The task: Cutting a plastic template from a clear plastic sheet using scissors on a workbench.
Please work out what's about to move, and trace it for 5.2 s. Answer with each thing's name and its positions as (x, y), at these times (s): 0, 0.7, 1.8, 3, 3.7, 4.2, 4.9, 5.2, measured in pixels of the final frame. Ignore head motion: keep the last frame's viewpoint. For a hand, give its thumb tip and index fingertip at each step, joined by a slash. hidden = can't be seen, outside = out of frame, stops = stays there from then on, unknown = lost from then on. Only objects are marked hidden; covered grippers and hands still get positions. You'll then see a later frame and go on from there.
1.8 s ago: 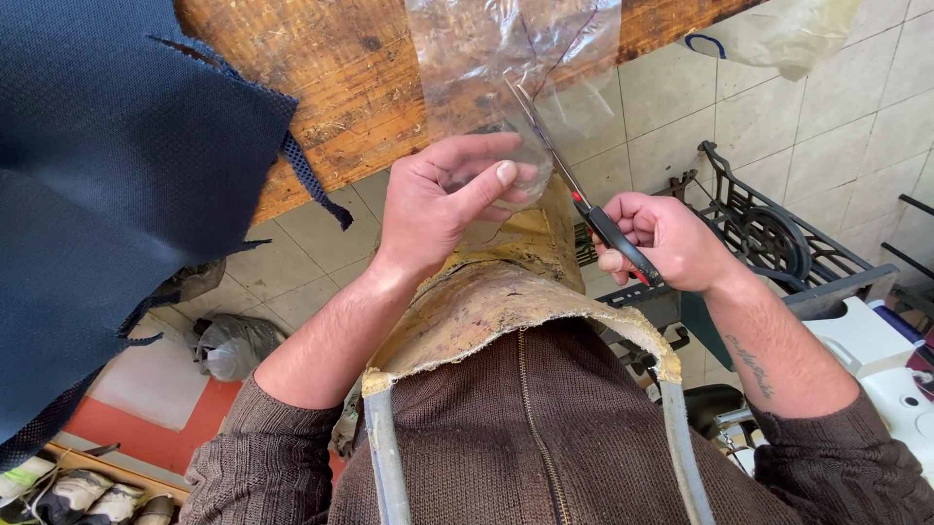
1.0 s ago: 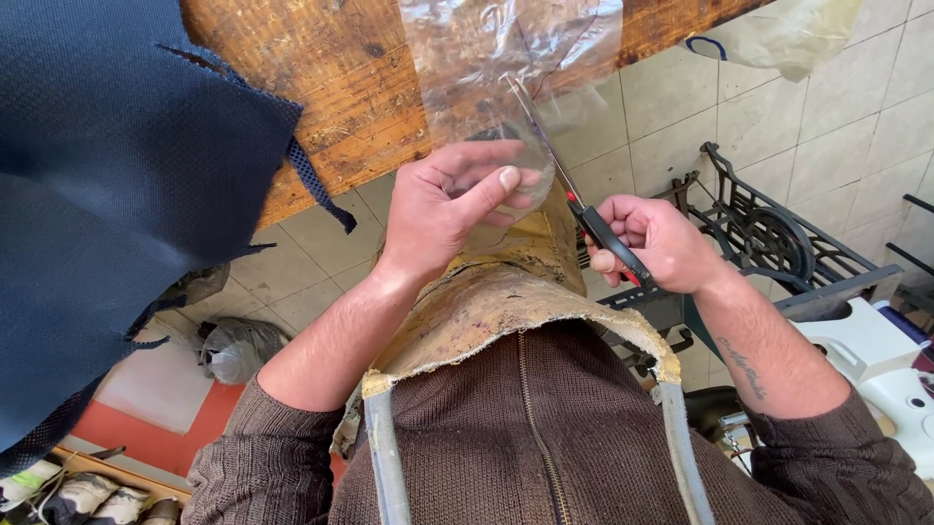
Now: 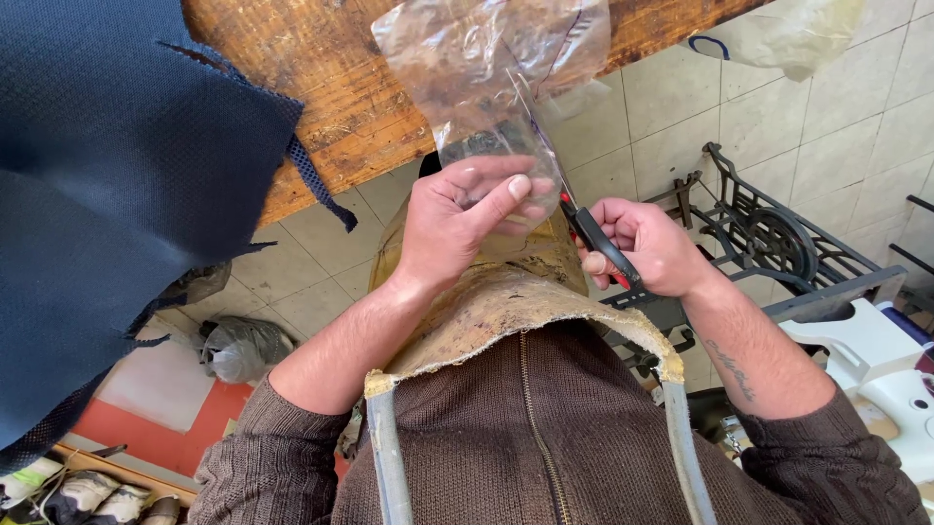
clear plastic sheet: (499, 88) (508, 80) (505, 76) (511, 80) (508, 87) (511, 100) (516, 91) (518, 104)
left hand: (528, 183)/(533, 158) (512, 139)/(494, 130) (516, 127)/(515, 119) (523, 130)/(525, 120) (518, 134)/(527, 125) (536, 148)/(539, 149) (499, 116)/(506, 106) (507, 137)/(511, 128)
right hand: (579, 266)/(579, 245) (584, 265)/(583, 246) (579, 265)/(573, 242) (569, 264)/(562, 241) (562, 263)/(554, 238) (557, 263)/(557, 238) (566, 265)/(561, 240) (565, 267)/(561, 243)

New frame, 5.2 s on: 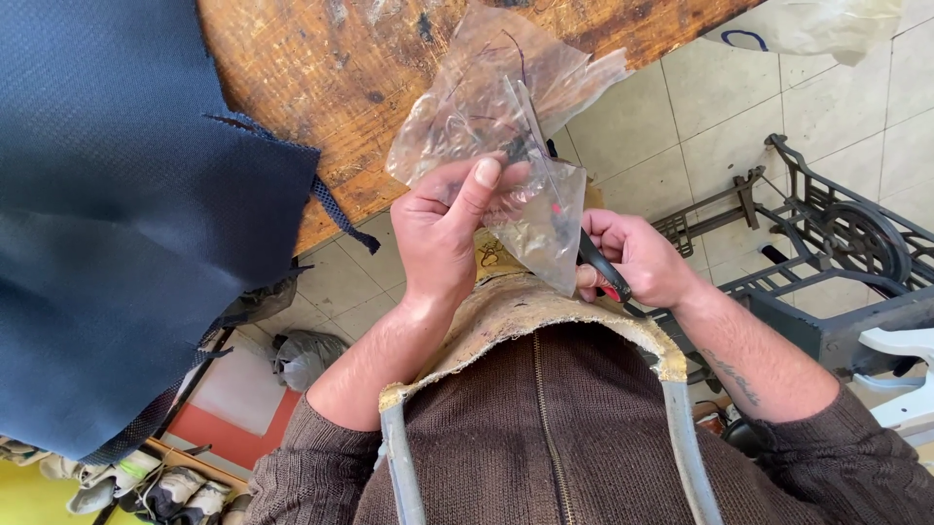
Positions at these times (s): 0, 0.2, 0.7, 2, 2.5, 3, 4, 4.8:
black and red scissors: (556, 209) (555, 208) (553, 209) (556, 206) (556, 203) (561, 201) (560, 203) (576, 192)
clear plastic sheet: (499, 134) (498, 136) (498, 147) (507, 160) (505, 160) (508, 165) (511, 177) (518, 184)
left hand: (491, 165)/(496, 155) (497, 169)/(501, 156) (499, 177)/(506, 166) (512, 185)/(515, 173) (510, 188)/(515, 173) (516, 194)/(517, 182) (519, 208)/(523, 195) (527, 214)/(528, 202)
right hand: (567, 280)/(566, 256) (566, 279)/(563, 254) (567, 286)/(560, 255) (561, 270)/(555, 236) (558, 270)/(552, 242) (564, 265)/(561, 236) (549, 270)/(535, 225) (571, 268)/(554, 214)

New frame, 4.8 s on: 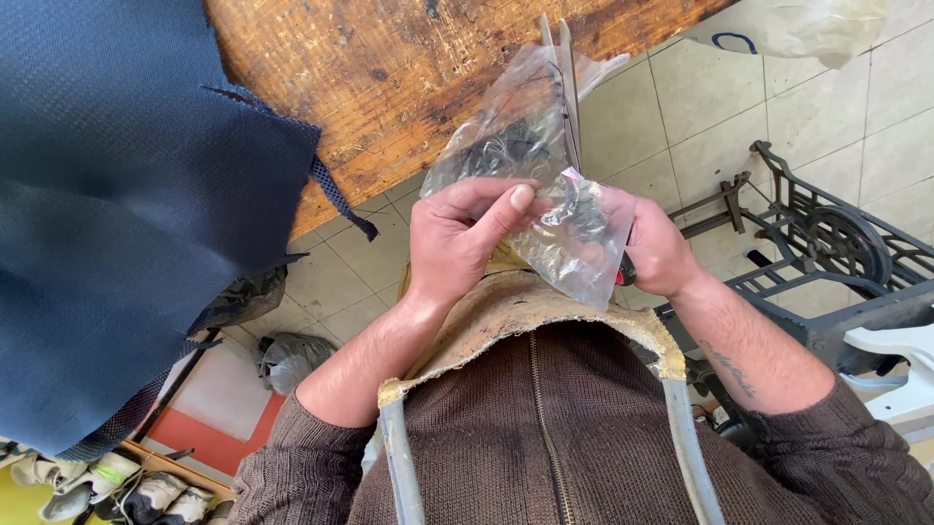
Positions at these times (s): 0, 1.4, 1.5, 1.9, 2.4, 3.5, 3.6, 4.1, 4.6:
black and red scissors: (578, 175) (611, 153) (612, 150) (625, 139) (603, 141) outside outside outside outside
clear plastic sheet: (522, 163) (528, 155) (527, 155) (528, 149) (400, 260) hidden hidden hidden hidden
left hand: (531, 193)/(532, 182) (526, 177)/(527, 174) (523, 176)/(528, 171) (521, 175)/(524, 146) unknown
right hand: (573, 251)/(556, 199) (599, 232)/(612, 202) (604, 232)/(616, 199) (609, 224)/(624, 188) (593, 257)/(606, 223) (727, 65)/outside (709, 56)/outside (712, 1)/outside outside

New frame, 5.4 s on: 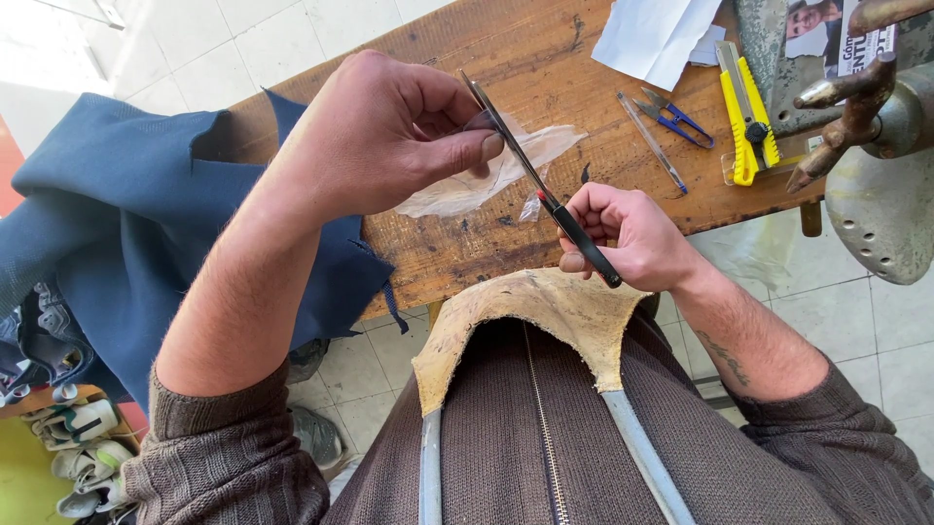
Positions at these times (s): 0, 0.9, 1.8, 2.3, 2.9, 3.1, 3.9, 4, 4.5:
black and red scissors: (541, 194) (592, 156) (562, 107) (619, 141) (628, 237) (522, 214) (511, 221) (521, 228) (519, 232)
clear plastic sheet: (467, 178) (430, 202) (396, 217) (404, 226) (394, 225) stops
clear plastic offcut strip: hidden (554, 138) (538, 170) (550, 143) (522, 173) stops
left hand: (499, 144)/(487, 156) (407, 103)/(405, 116) (332, 190)/(322, 168) (337, 214)/(326, 180) (331, 227)/(323, 193) (328, 231)/(323, 199) stops
right hand: (559, 267)/(569, 234) (594, 226)/(594, 209) (558, 133)/(578, 109) (642, 114)/(638, 111) (609, 225)/(619, 224) (498, 251)/(521, 241) (480, 254)/(498, 253) (487, 259)/(503, 259) (486, 267)/(508, 262)

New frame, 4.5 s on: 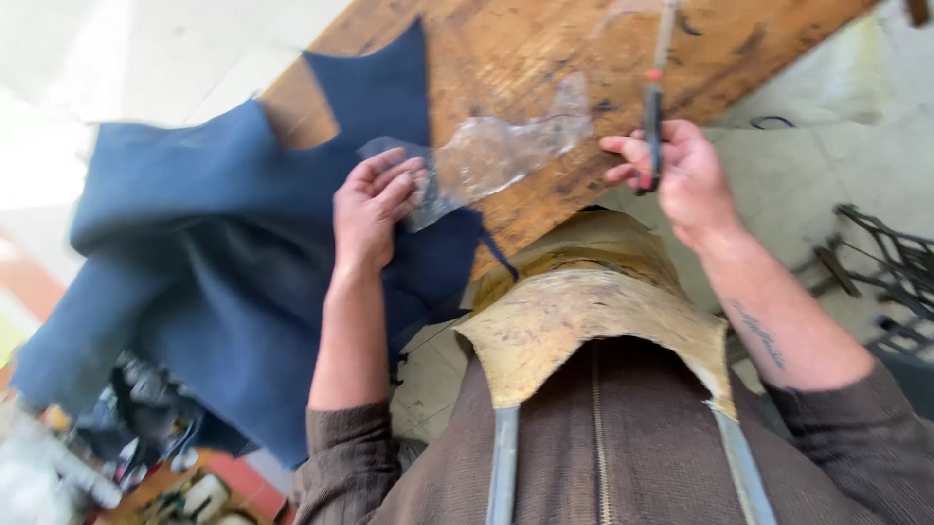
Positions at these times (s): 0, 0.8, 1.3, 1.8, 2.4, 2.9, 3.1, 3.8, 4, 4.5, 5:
black and red scissors: (655, 82) (757, 47) outside (838, 97) (718, 138) (747, 133) (760, 132) (699, 272) (688, 263) (685, 243) (682, 237)
clear plastic sheet: (485, 156) (548, 137) (630, 139) (592, 145) (589, 141) (569, 136) (577, 137) (598, 138) (595, 141) stops
left hand: (412, 177)/(401, 152) (496, 123)/(511, 113) (549, 128)/(555, 100) (591, 118)/(591, 119) (602, 112)/(592, 87) (623, 207)/(624, 198) (649, 177)/(650, 177) (682, 172)/(672, 162) (683, 177)/(671, 165) stops
right hand: (627, 138)/(643, 132) (674, 134)/(711, 100) (768, 73)/(814, 34) (702, 136)/(728, 137) (645, 181)/(672, 178) (666, 172)/(690, 170) (678, 179)/(702, 172) (681, 317)/(690, 305) (677, 310)/(687, 299) (672, 287)/(678, 280) (669, 284)/(676, 278)

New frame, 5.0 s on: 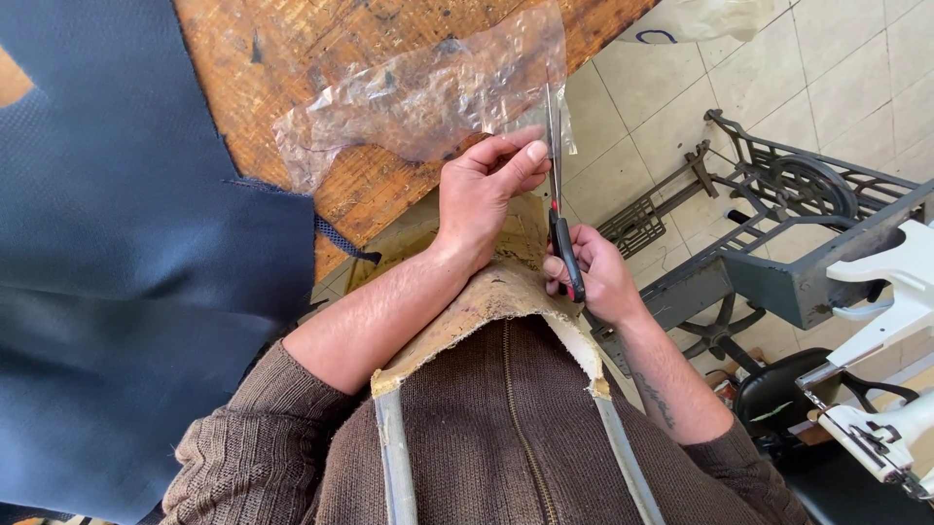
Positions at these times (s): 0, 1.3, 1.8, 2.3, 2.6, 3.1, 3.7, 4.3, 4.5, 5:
left hand: (541, 147)/(536, 135) (530, 141)/(535, 134) (542, 142)/(536, 139) (542, 143)/(537, 140) (542, 144)/(538, 145) (542, 147)/(536, 149) (544, 151)/(536, 154) (543, 156)/(535, 158) (546, 158)/(536, 158) (549, 163)/(539, 165)

